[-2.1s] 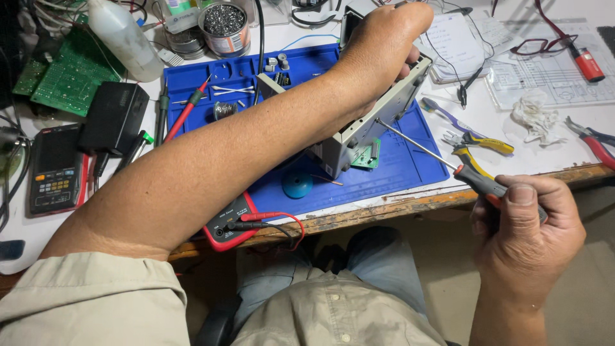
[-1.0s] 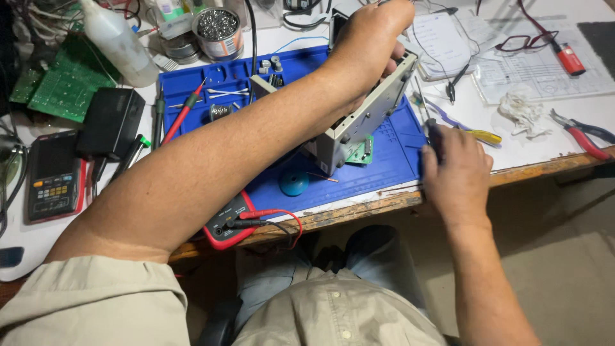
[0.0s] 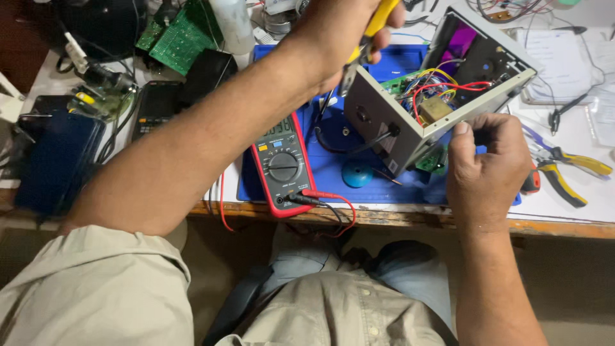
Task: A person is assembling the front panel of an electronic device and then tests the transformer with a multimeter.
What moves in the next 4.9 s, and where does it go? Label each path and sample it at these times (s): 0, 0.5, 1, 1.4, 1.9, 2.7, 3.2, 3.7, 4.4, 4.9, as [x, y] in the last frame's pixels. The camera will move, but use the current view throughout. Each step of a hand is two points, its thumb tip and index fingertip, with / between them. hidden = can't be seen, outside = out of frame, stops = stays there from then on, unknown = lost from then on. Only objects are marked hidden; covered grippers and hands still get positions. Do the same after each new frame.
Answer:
yellow-handled pliers: [363, 46] [339, 56] [340, 100] [340, 107] [338, 110] [288, 119] [221, 164] [213, 182] [349, 173] [601, 148]
open grey metal device case: [432, 96] [443, 98] [445, 100] [439, 96] [439, 96] [439, 96] [439, 96] [439, 96] [439, 96] [441, 69]
left hand: outside/[398, 16] [350, 58]/[347, 56] [354, 66]/[354, 47] [347, 88]/[355, 76] [364, 71]/[374, 81] [290, 101]/[291, 108] [233, 163]/[231, 107] [215, 192]/[227, 135] [358, 197]/[352, 129] [512, 125]/[504, 124]
right hand: [468, 133]/[474, 134] [480, 132]/[485, 137] [488, 132]/[489, 136] [401, 181]/[401, 177] [351, 139]/[341, 109] [384, 160]/[371, 154] [404, 176]/[408, 177] [387, 162]/[399, 163] [401, 167]/[390, 155] [560, 167]/[567, 148]

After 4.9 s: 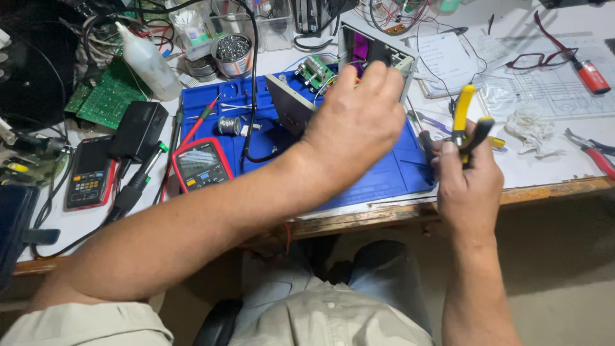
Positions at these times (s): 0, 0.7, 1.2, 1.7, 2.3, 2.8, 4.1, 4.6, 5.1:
yellow-handled pliers: [468, 130] [401, 147] stops
small transformer with wire leads: hidden hidden hidden [347, 106] hidden hidden [336, 83] [317, 35] [349, 78]
open grey metal device case: [341, 86] [348, 86] [363, 115] [354, 105] [353, 103] [356, 106] [336, 95] [321, 95] [327, 107]
left hand: [393, 124]/[390, 124] [394, 113]/[389, 108] [373, 101]/[376, 84] [330, 124]/[365, 116] [350, 127]/[344, 121] [364, 119]/[358, 101] [324, 108]/[338, 93] [322, 44]/[342, 30] outside
right hand: [448, 152]/[452, 134] [402, 168]/[418, 144] [403, 121]/[409, 95] [369, 122]/[374, 123] [366, 121]/[375, 122] [371, 125]/[380, 126] [331, 143]/[325, 127] [355, 92]/[368, 51] outside

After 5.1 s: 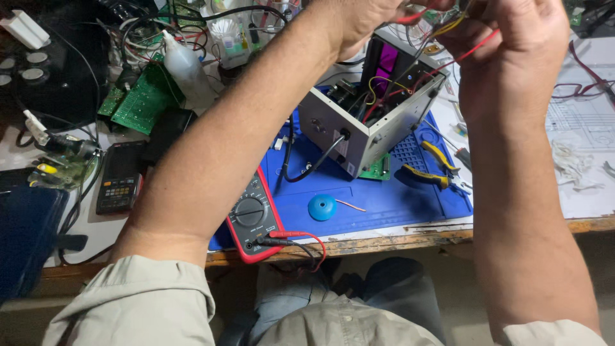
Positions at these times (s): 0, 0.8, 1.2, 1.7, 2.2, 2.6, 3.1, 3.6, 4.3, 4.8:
small transformer with wire leads: [406, 102] [458, 178] [406, 208] [411, 203] [413, 199] [415, 201] [410, 203] [408, 211] [412, 211] [415, 222]
left hand: [435, 14]/[451, 3] [398, 269]/[402, 263] [415, 321]/[422, 318] [408, 319]/[406, 321] [396, 273]/[390, 251] [421, 233]/[421, 191] [410, 230]/[401, 186] [399, 236]/[398, 200] [421, 229]/[397, 179] [409, 254]/[424, 195]
right hand: outside [459, 197]/[448, 211] [408, 213]/[414, 212] [462, 206]/[451, 195] [481, 205]/[483, 193] [487, 244]/[491, 229] [432, 228]/[433, 203] [427, 231]/[426, 210] [440, 237]/[434, 225] [517, 258]/[495, 244]

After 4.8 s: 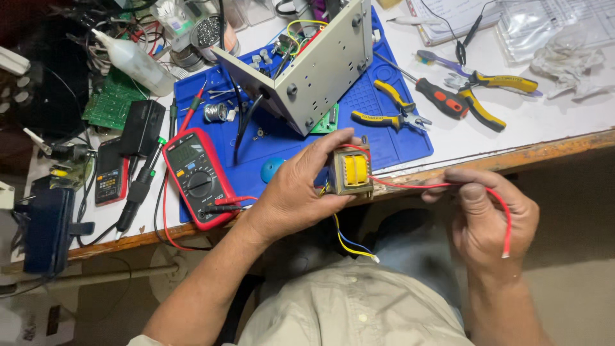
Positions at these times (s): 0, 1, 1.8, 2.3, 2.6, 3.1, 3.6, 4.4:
small transformer with wire leads: [352, 170] hidden [350, 142] [347, 146] [352, 143] [340, 147] stops
red multimeter probe: [193, 106] [193, 106] [193, 106] [193, 106] [193, 106] [204, 102] [56, 136] [155, 217]
black multimeter probe: [173, 114] [173, 114] [173, 114] [173, 114] [173, 114] [134, 118] [76, 123] [178, 209]
left hand: [350, 205]/[353, 140] [366, 174]/[389, 143] [328, 229]/[343, 208] [283, 280]/[288, 247] [163, 227]/[166, 213] [214, 130]/[200, 121] [81, 149]/[81, 135] [172, 224]/[181, 216]
right hand: [466, 193]/[451, 181] [413, 218]/[406, 221] [374, 95]/[367, 87] [356, 224]/[349, 207] [363, 207]/[360, 187] [331, 194]/[330, 178] [272, 214]/[274, 176] [214, 188]/[220, 184]

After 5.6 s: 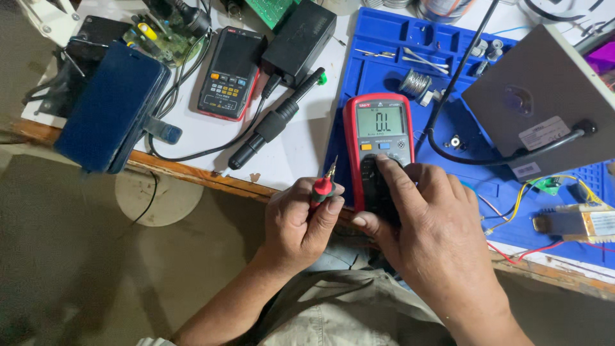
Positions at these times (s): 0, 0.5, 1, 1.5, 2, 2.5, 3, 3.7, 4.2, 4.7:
small transformer with wire leads: [581, 222] [581, 222] [604, 226] [611, 235] [600, 230] [595, 226] [599, 228] stops
red multimeter probe: [322, 189] [288, 179] [454, 303] [527, 277] [517, 303] [510, 303] [513, 306] [514, 310] [518, 309] [516, 204]
black multimeter probe: [331, 187] [297, 181] [448, 309] [528, 289] [514, 307] [507, 306] [511, 309] [512, 313] [511, 314] [504, 312]
left hand: [337, 207]/[335, 198] [301, 199]/[310, 181] [455, 328]/[463, 306] [539, 317]/[541, 298] [513, 330]/[519, 315] [505, 328]/[514, 311] [508, 328]/[518, 308] [509, 332]/[519, 312] [506, 328]/[513, 311] [483, 222]/[478, 192]
right hand: [355, 226]/[383, 163] [503, 272]/[516, 238] outside/[613, 188] [583, 310]/[583, 308] [544, 315]/[541, 317] [532, 313]/[524, 299] [541, 317]/[533, 313] [545, 320]/[538, 322] [545, 316]/[544, 326] [554, 307]/[549, 309]

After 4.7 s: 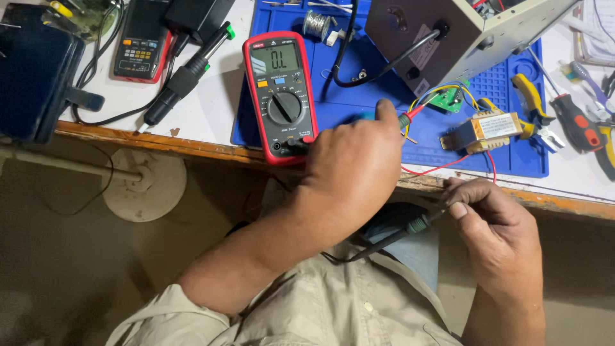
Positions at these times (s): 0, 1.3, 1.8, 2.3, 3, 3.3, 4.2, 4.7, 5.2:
red multimeter probe: [407, 117] [379, 196] [366, 197] [370, 200] hidden hidden hidden hidden hidden
black multimeter probe: [416, 226] [388, 237] [388, 238] [388, 239] [386, 242] [390, 234] stops
left hand: [388, 144]/[382, 116] [395, 204]/[406, 198] [404, 204]/[404, 208] [395, 207]/[412, 201] stops
right hand: [456, 211]/[454, 215] [418, 226]/[416, 231] [416, 227]/[417, 232] [417, 228]/[416, 232] [417, 229]/[416, 234] [424, 225]/[418, 226] [429, 225]/[424, 227] stops

